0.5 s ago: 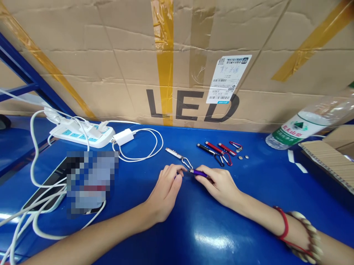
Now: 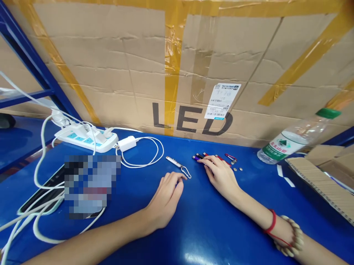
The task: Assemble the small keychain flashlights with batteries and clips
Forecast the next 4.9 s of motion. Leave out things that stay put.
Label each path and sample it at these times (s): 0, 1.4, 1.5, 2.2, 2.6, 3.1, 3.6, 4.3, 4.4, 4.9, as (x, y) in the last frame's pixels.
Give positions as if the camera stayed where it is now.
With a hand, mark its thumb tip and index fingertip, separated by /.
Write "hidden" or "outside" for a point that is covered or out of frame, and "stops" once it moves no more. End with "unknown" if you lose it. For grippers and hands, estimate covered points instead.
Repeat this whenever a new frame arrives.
silver keychain flashlight: (174, 162) (198, 196) (198, 196) (201, 191) (200, 193) (202, 197) (201, 194) (197, 169) (198, 166) (199, 166)
left hand: (181, 180)/(188, 183) (192, 195)/(191, 196) (193, 196)/(192, 196) (183, 181)/(188, 185) (183, 180)/(189, 185) (182, 180)/(188, 185) (182, 180)/(188, 186) (183, 182)/(188, 186) (183, 182)/(188, 187) (187, 188)/(190, 191)
right hand: (206, 165)/(198, 161) (195, 198)/(184, 189) (196, 198)/(185, 194) (196, 191)/(190, 192) (195, 195)/(189, 193) (194, 199)/(191, 200) (195, 197)/(189, 194) (203, 180)/(197, 175) (203, 178)/(199, 175) (207, 171)/(219, 155)

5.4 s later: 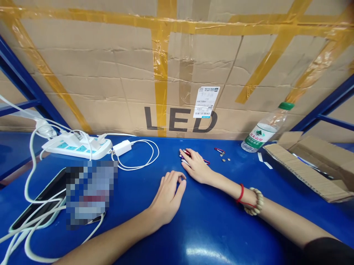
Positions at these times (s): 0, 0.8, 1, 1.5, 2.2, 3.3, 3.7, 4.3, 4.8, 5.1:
purple keychain flashlight: (182, 156) (166, 160) stops
silver keychain flashlight: (184, 160) (167, 166) stops
red keychain flashlight: (186, 153) (178, 160) (178, 160) (178, 160) (182, 161) (185, 178) (184, 184) (189, 187) (187, 189) (191, 193)
red keychain flashlight: (190, 152) (178, 157) (187, 158) (207, 156) (194, 158) stops
red carabiner clip: (214, 160) (214, 160) (214, 160) (214, 160) (189, 170) (193, 179) (196, 183) (197, 188) (196, 176) (198, 170)
small silver flashlight end cap: hidden hidden hidden hidden hidden hidden hidden hidden (194, 182) (200, 189)
left hand: (183, 179)/(186, 183) (189, 187)/(189, 173) (186, 183)/(185, 169) unknown
right hand: (183, 162)/(179, 150) (182, 157)/(183, 159) (191, 161)/(191, 159) (209, 160)/(207, 157) (191, 171)/(190, 166) (201, 184)/(197, 183) (199, 189)/(191, 179) (197, 190)/(191, 191) (200, 180)/(191, 174) (199, 175)/(193, 167)

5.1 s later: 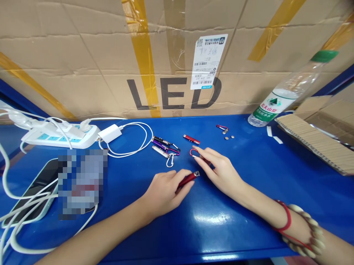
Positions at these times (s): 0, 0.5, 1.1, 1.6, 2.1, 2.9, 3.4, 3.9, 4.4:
red keychain flashlight: (187, 180) (182, 178) (183, 172) (189, 174) (218, 143) (233, 129) (218, 130) stops
red keychain flashlight: (191, 139) (191, 139) (191, 139) (191, 139) (191, 139) (191, 139) (191, 139) (199, 139) (215, 134)
red carabiner clip: (196, 153) (197, 149) (197, 149) (197, 149) (197, 149) (197, 149) (197, 149) (201, 145) (212, 140)
small silver flashlight end cap: (197, 174) (191, 171) (192, 167) (225, 145) stops
left hand: (192, 182)/(191, 177) (187, 177)/(188, 173) (183, 173)/(184, 175) (188, 176)/(194, 174) (186, 175)/(188, 154) (184, 175)/(189, 158) (184, 175)/(190, 160) (184, 175)/(191, 162) (185, 176)/(192, 164)
right hand: (197, 159)/(190, 150) (191, 168)/(187, 167) (194, 166)/(190, 165) (187, 185)/(181, 165) (218, 144)/(212, 139) (239, 130)/(231, 127) (212, 144)/(207, 135) (206, 148)/(197, 145) (218, 141)/(215, 141)

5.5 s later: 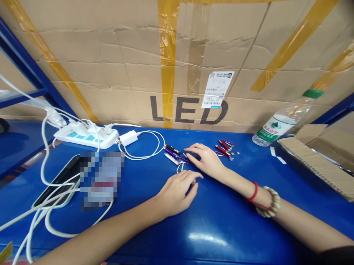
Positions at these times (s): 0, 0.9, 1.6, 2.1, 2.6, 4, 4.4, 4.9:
black keychain flashlight: (173, 149) (177, 150) (189, 168) (191, 182) (191, 177) (192, 179) (193, 181) (186, 170)
black carabiner clip: hidden (188, 156) (205, 170) (208, 175) (205, 173) (205, 182) (205, 186) (203, 174)
left hand: (196, 182)/(203, 179) (195, 183)/(202, 180) (196, 179)/(198, 168) (198, 182)/(201, 178) (195, 180)/(197, 178) (194, 176)/(191, 186) (194, 178)/(193, 185) (190, 171)/(194, 169)
right hand: (188, 154)/(183, 151) (190, 155)/(189, 155) (209, 166)/(201, 164) (206, 179)/(201, 172) (208, 177)/(204, 175) (202, 187)/(192, 175) (201, 187)/(196, 183) (204, 176)/(199, 169)

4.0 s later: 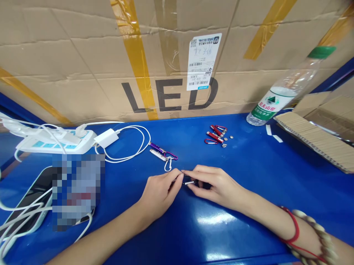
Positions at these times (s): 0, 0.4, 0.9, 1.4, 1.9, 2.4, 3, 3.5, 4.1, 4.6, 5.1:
black keychain flashlight: (178, 179) (180, 181) (171, 170) (180, 178) (197, 158) (222, 147) (210, 147) (208, 145) stops
black carabiner clip: (192, 183) (192, 186) (191, 170) (191, 170) (192, 169) (192, 169) (192, 169) (188, 172) (183, 174) stops
left hand: (180, 176)/(178, 186) (181, 177)/(181, 184) (176, 170)/(180, 166) (184, 180)/(186, 177) (181, 177)/(182, 157) (177, 175)/(184, 163) (177, 176)/(186, 168) (180, 176)/(186, 172) (184, 180)/(184, 183) (181, 176)/(183, 179) (180, 176)/(181, 186)
right hand: (190, 186)/(178, 174) (188, 187)/(184, 182) (193, 172)/(188, 163) (184, 185)/(179, 172) (198, 166)/(190, 155) (222, 149)/(219, 144) (215, 151)/(210, 147) (197, 174)/(191, 173) (194, 178)/(189, 176) (193, 181)/(186, 179) (189, 183)/(179, 172)

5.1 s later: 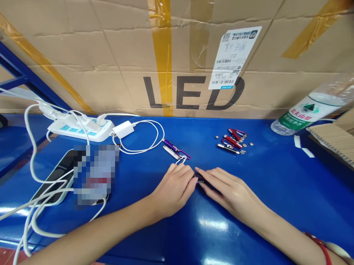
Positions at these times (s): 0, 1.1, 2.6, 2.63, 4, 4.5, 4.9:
purple keychain flashlight: (170, 146) (170, 146) (170, 146) (170, 146) (170, 146) (170, 146) (175, 140)
black carabiner clip: (199, 177) (202, 176) (220, 143) (220, 143) hidden hidden hidden
left hand: (195, 177)/(193, 187) (201, 180)/(198, 186) (200, 185)/(196, 189) (199, 185)/(196, 190) (196, 188)/(202, 191) stops
right hand: (204, 185)/(193, 172) (207, 182)/(198, 175) (205, 194)/(194, 189) (205, 196)/(193, 191) (217, 149)/(212, 138) (194, 147)/(192, 145) (181, 144)/(180, 144)

